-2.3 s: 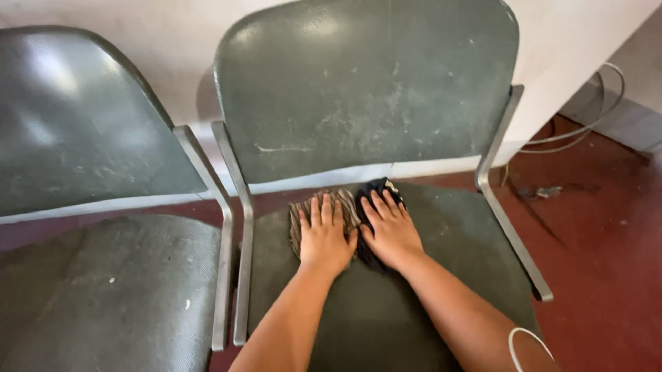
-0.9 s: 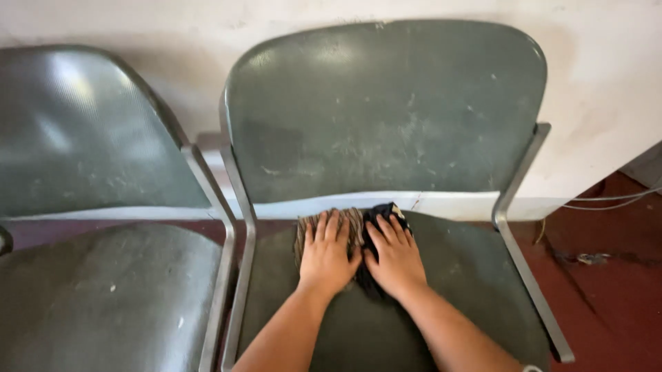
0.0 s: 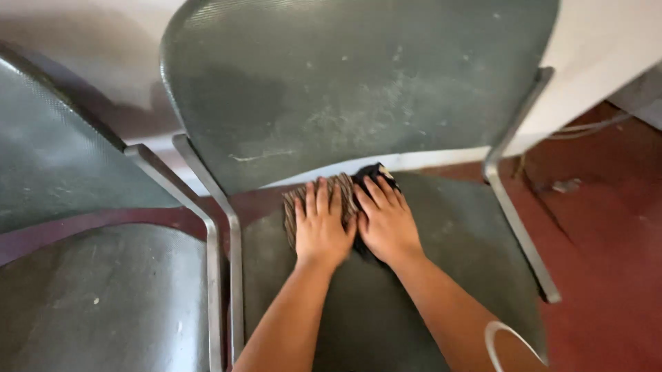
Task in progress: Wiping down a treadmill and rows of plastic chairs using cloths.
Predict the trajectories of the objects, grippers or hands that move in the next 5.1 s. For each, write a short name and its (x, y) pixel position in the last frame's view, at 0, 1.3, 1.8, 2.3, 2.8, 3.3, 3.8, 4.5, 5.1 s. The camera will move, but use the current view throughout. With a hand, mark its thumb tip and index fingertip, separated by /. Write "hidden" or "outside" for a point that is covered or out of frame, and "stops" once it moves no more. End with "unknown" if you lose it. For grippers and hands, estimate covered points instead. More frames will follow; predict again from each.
brown striped cloth: (319, 205) (322, 346) (225, 154) (252, 42) (253, 61) (381, 8) (372, 82) (311, 168) (249, 48)
black cloth with white pattern: (376, 196) (391, 335) (441, 53) (453, 16) (451, 45) (459, 21) (457, 59) (407, 20) outside
left hand: (353, 218)/(336, 186) outside/(337, 321) (258, 179)/(235, 140) (285, 40)/(247, 19) (280, 58)/(246, 42) (436, 6)/outside (412, 103)/(407, 58) (312, 175)/(346, 161) (308, 32)/(281, 15)
right hand: (362, 212)/(358, 185) (394, 369)/(368, 335) (408, 63)/(454, 28) outside (440, 13)/outside outside (431, 92)/(425, 61) (300, 208)/(306, 186) outside

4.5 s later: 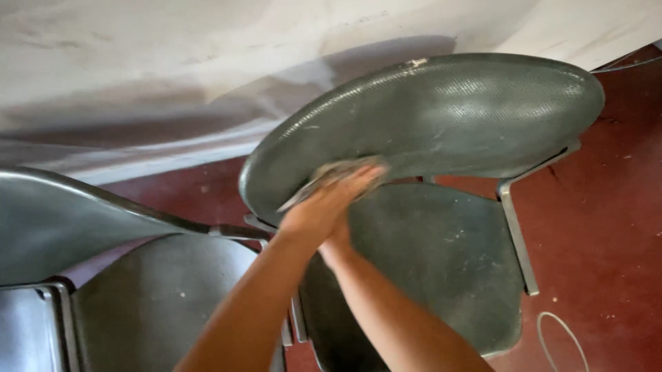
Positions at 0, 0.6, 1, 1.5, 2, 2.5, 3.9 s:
brown striped cloth: (331, 181) (282, 141) (368, 96) (508, 136) (336, 199) (265, 232) (317, 185)
black cloth with white pattern: (434, 106) (382, 99) (490, 102) (471, 185) (461, 229) (329, 195) (377, 182)
left hand: (333, 187)/(363, 171) (336, 117)/(307, 100) (434, 76)/(402, 72) (524, 159)/(557, 131) (347, 221)/(367, 199) (291, 244)/(306, 222) (342, 214)/(337, 183)
right hand: (333, 238)/(333, 211) (328, 113)/(327, 85) (448, 73)/(451, 58) (519, 155)/(551, 130) (463, 243)/(470, 206) (319, 219)/(311, 205) (348, 212)/(365, 182)

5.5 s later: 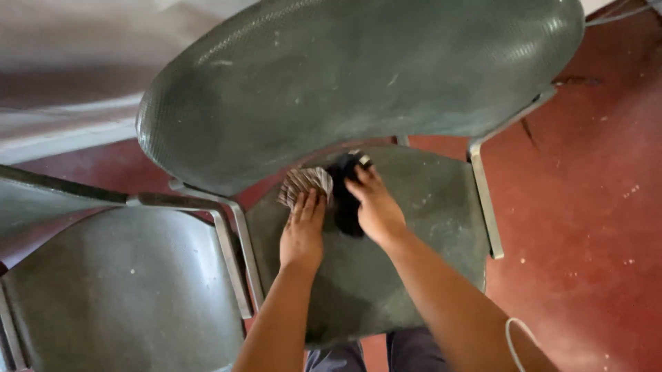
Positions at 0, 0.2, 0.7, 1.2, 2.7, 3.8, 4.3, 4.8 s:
brown striped cloth: (306, 187) (294, 228) (302, 337) (145, 337) (82, 237) (88, 241) (162, 330) (163, 249)
black cloth with white pattern: (350, 189) (399, 225) (341, 323) (234, 350) (144, 228) (210, 228) (209, 335) (211, 264)
left hand: (313, 230)/(324, 201) (299, 276)/(309, 245) outside/(323, 358) outside/(177, 339) (124, 257)/(93, 229) (119, 260)/(95, 234) (180, 359)/(174, 330) (184, 279)/(173, 249)
right hand: (368, 204)/(352, 182) (418, 250)/(391, 222) (352, 351)/(342, 330) (258, 335)/(247, 310) (131, 257)/(104, 243) (174, 231)/(181, 204) (185, 343)/(185, 322) (186, 264)/(180, 240)

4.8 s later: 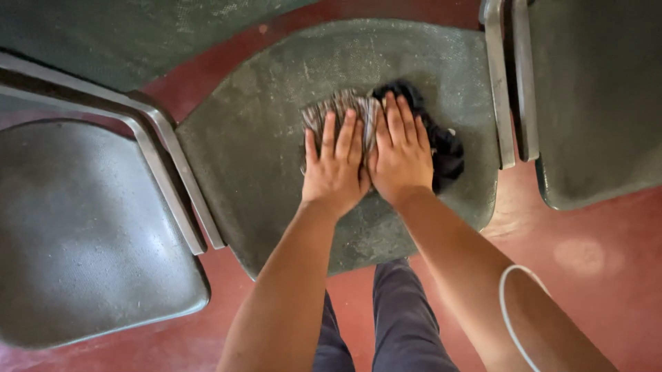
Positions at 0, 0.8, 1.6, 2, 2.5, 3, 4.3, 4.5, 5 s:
brown striped cloth: (339, 124) (331, 61) (386, 96) (381, 184) (259, 240) (216, 111) (387, 166) (380, 200) (259, 239)
black cloth with white pattern: (422, 134) (417, 66) (491, 92) (452, 196) (323, 228) (284, 97) (473, 174) (454, 212) (321, 231)
left hand: (361, 166)/(360, 120) (358, 107)/(352, 56) (418, 146)/(407, 98) (394, 225)/(405, 185) (284, 273)/(278, 235) (257, 149)/(229, 105) (411, 210)/(413, 164) (399, 240)/(408, 205) (272, 266)/(277, 247)
right hand: (375, 140)/(377, 104) (369, 78)/(377, 36) (432, 103)/(434, 59) (414, 201)/(421, 167) (297, 243)/(289, 211) (255, 117)/(251, 73) (426, 183)/(428, 145) (415, 222)/(422, 192) (300, 249)/(294, 216)

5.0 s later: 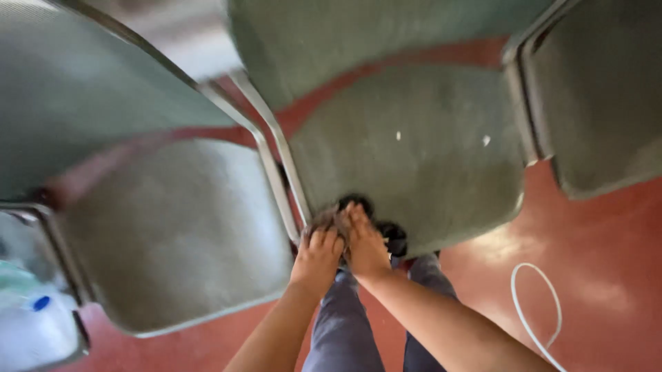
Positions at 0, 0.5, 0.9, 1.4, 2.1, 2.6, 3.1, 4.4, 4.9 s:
brown striped cloth: (325, 229) (297, 165) outside outside (289, 68) outside outside (296, 127) (287, 127)
black cloth with white pattern: (372, 224) (407, 147) outside outside (327, 81) (410, 18) outside (433, 70) outside
left hand: (336, 251)/(340, 236) (305, 182)/(289, 151) (324, 18)/outside (452, 27)/outside (285, 93)/(315, 53) outside outside (285, 149)/(302, 127) (286, 151)/(301, 114)
right hand: (355, 240)/(350, 212) (427, 128)/(422, 104) (331, 8)/outside (476, 22)/outside (280, 113)/(287, 68) (368, 44)/outside (423, 5)/outside (388, 87)/(445, 63) (387, 18)/outside

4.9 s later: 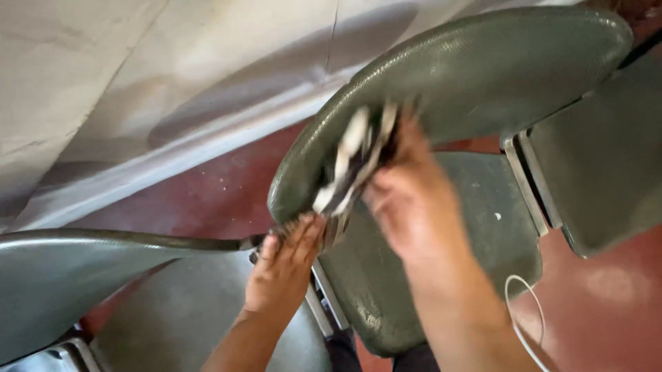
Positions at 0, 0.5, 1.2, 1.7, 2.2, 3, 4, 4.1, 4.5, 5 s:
brown striped cloth: (305, 236) (331, 141) (456, 123) (625, 191) outside (524, 143) (494, 91) (491, 87) (471, 51) (480, 105)
black cloth with white pattern: (357, 160) (440, 79) (520, 83) outside outside (576, 98) (547, 52) (545, 47) (525, 12) (540, 76)
left hand: (306, 256)/(317, 223) (326, 193)/(336, 128) (480, 143)/(486, 109) (649, 220)/(641, 179) outside (556, 141)/(545, 108) (530, 90)/(516, 50) (527, 86)/(516, 44) (502, 35)/(488, 7) (511, 99)/(501, 71)
right hand: (373, 179)/(374, 134) (387, 130)/(391, 95) (487, 119)/(501, 97) outside outside (563, 123)/(549, 91) (533, 69)/(523, 37) (533, 66)/(523, 33) (504, 20)/outside (520, 88)/(521, 59)

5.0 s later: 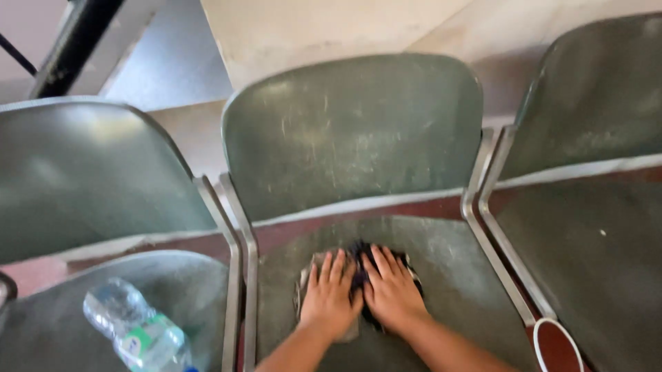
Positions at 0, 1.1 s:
brown striped cloth: (327, 289) (327, 335)
black cloth with white pattern: (385, 277) (414, 320)
left hand: (359, 293)/(349, 261) (365, 352)/(356, 308)
right hand: (367, 284)/(367, 256) (393, 326)/(393, 292)

